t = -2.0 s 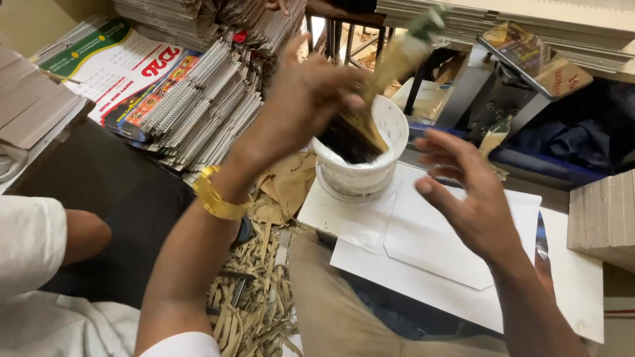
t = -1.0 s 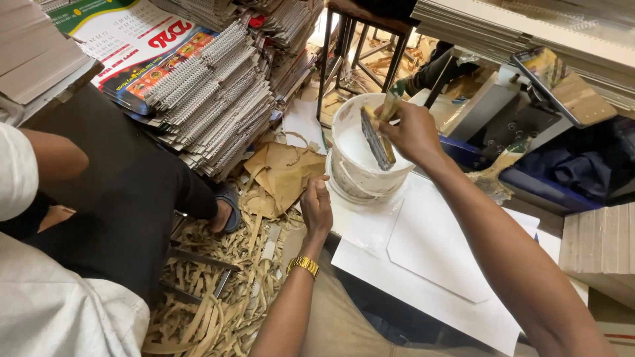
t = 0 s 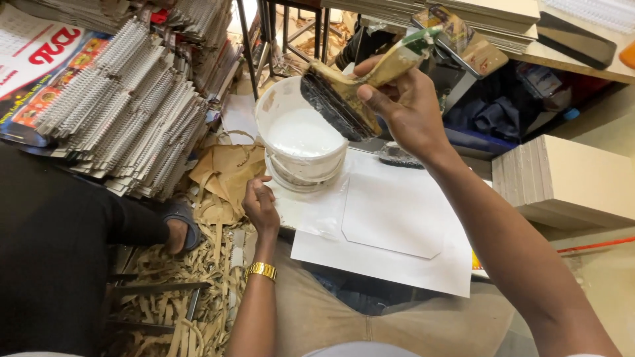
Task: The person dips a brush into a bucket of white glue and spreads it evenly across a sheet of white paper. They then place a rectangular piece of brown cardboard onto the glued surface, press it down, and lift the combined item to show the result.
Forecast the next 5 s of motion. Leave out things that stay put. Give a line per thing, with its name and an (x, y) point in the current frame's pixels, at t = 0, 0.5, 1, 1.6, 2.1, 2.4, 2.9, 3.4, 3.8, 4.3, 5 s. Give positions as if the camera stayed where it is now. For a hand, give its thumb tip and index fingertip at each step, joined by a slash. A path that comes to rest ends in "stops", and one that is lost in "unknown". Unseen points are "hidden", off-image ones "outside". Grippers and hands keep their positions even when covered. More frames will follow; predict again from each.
wide black-bristled brush with green-tipped wooden handle: (359, 89) (359, 95) (458, 192) (502, 239) (491, 234) (490, 234) (488, 236) (491, 239) (491, 241) (492, 244) (485, 246)
glue-crusted brush with green-tipped wooden handle: (399, 154) (399, 154) (399, 154) (459, 145) (375, 82) (323, 93) (318, 113) (334, 97) (357, 138) (373, 145) (261, 123)
left hand: (255, 183)/(271, 181) (257, 183)/(275, 183) (328, 189)/(339, 183) (461, 136)/(435, 141) (337, 61)/(327, 64) (308, 67)/(299, 73) (311, 90)/(302, 89) (311, 84)/(313, 87) (341, 129)/(327, 133) (347, 131)/(333, 134) (215, 76)/(218, 87)
right hand: (359, 87)/(357, 74) (358, 87)/(358, 72) (482, 193)/(479, 183) (523, 248)/(522, 238) (511, 242)/(511, 231) (510, 244)/(509, 233) (511, 246)/(510, 235) (511, 248)/(511, 239) (512, 251)/(510, 241) (511, 255)/(511, 245) (503, 256)/(504, 246)

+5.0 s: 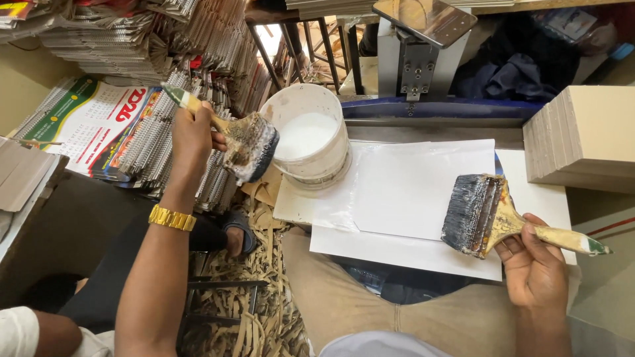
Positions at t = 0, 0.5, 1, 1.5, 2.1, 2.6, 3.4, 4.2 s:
wide black-bristled brush with green-tipped wooden handle: (504, 220) (495, 218) (508, 222) (510, 221) (490, 218) (497, 219) (476, 217) (456, 212)
glue-crusted brush with green-tipped wooden handle: (234, 134) (196, 116) (204, 54) (201, 18) (198, 13) (203, 69) stops
left hand: (203, 103)/(208, 111) (154, 86)/(169, 94) (202, 89)/(202, 81) (192, 51)/(197, 44) (209, 29)/(205, 30) (209, 129)/(213, 127) (258, 184)/(265, 183) (258, 184)/(266, 183)
right hand: (526, 229)/(527, 217) (515, 226)/(517, 216) (529, 229)/(530, 219) (531, 229)/(533, 219) (511, 223)/(508, 211) (518, 227)/(519, 218) (498, 224)/(497, 213) (474, 216)/(473, 207)

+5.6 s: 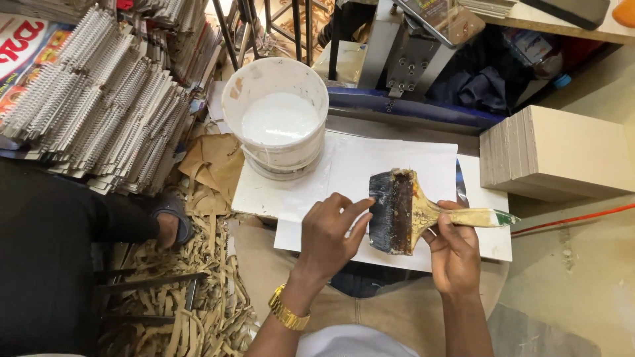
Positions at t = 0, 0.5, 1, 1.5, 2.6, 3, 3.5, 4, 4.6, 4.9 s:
wide black-bristled brush with green-tipped wooden handle: (423, 212) (420, 223) (411, 229) (401, 230) (440, 218) (454, 227) (449, 230) (462, 225) (457, 224) (457, 227)
left hand: (368, 213)/(371, 200) (374, 213)/(373, 210) (352, 214)/(353, 211) (335, 217)/(335, 212) (287, 246)/(282, 236) (396, 258)/(386, 252) (373, 247)/(371, 251) (282, 240)/(286, 237) (217, 271)/(218, 271) (226, 249)/(231, 275)
right hand: (442, 217)/(442, 205) (439, 226)/(437, 215) (432, 228)/(427, 218) (422, 232)/(417, 217) (459, 217)/(447, 205) (477, 235)/(476, 221) (468, 243)/(472, 230) (490, 236)/(485, 223) (482, 231)/(476, 216) (480, 230)/(472, 215)

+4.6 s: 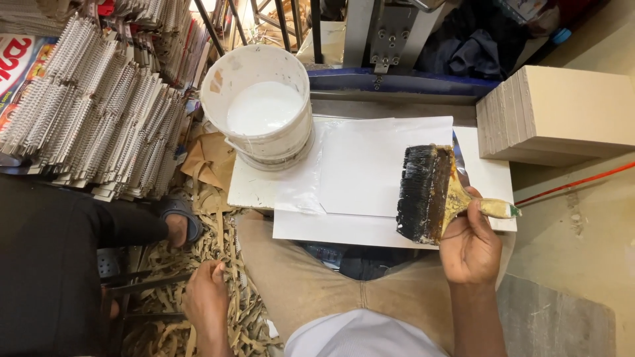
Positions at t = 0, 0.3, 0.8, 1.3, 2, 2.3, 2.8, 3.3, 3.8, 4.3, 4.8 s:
wide black-bristled brush with green-tipped wooden handle: (450, 197) (452, 200) (452, 200) (475, 136) (256, 91) (235, 49) (256, 88) (223, 61) (307, 77) (260, 36) (252, 91)
left hand: (219, 266)/(221, 266) (225, 244)/(233, 268) (241, 231)/(249, 225) (244, 180)/(259, 180) (246, 171)/(260, 179) (247, 172)/(260, 181) stops
right hand: (477, 202)/(470, 187) (475, 202)/(466, 186) (477, 201)/(468, 186) (498, 148)/(508, 130) (243, 97)/(254, 89) (227, 46)/(227, 38) (247, 85)/(248, 79) (218, 62)/(220, 57) (297, 63)/(302, 63) (249, 10)/(264, 7) (246, 98)/(252, 84)

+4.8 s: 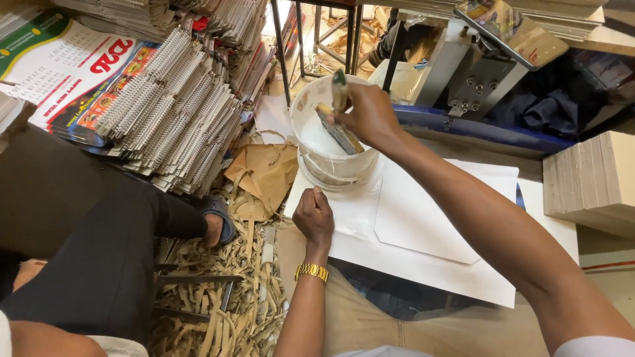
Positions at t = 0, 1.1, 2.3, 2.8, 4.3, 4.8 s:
wide black-bristled brush with green-tipped wooden handle: (338, 117) (394, 105) (341, 115) (351, 103) (332, 113) (337, 116)
right hand: (331, 122)/(340, 111) (395, 78)/(402, 79) (329, 120)/(344, 108) (345, 97)/(354, 91) (339, 116)/(339, 107) (336, 105)/(341, 96)

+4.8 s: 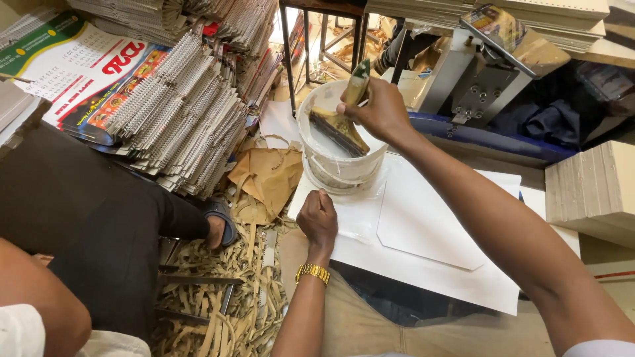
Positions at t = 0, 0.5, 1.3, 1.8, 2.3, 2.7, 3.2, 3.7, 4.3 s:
wide black-bristled brush with green-tipped wooden handle: (343, 119) (331, 108) (332, 112) (341, 140) (395, 87) (352, 109) (345, 85) (353, 141) (379, 110)
right hand: (342, 108)/(347, 100) (336, 113)/(337, 105) (332, 114)/(334, 101) (338, 142)/(336, 125) (398, 51)/(400, 52) (338, 84)/(350, 82) (342, 82)/(345, 78) (351, 141)/(350, 125) (396, 85)/(401, 87)

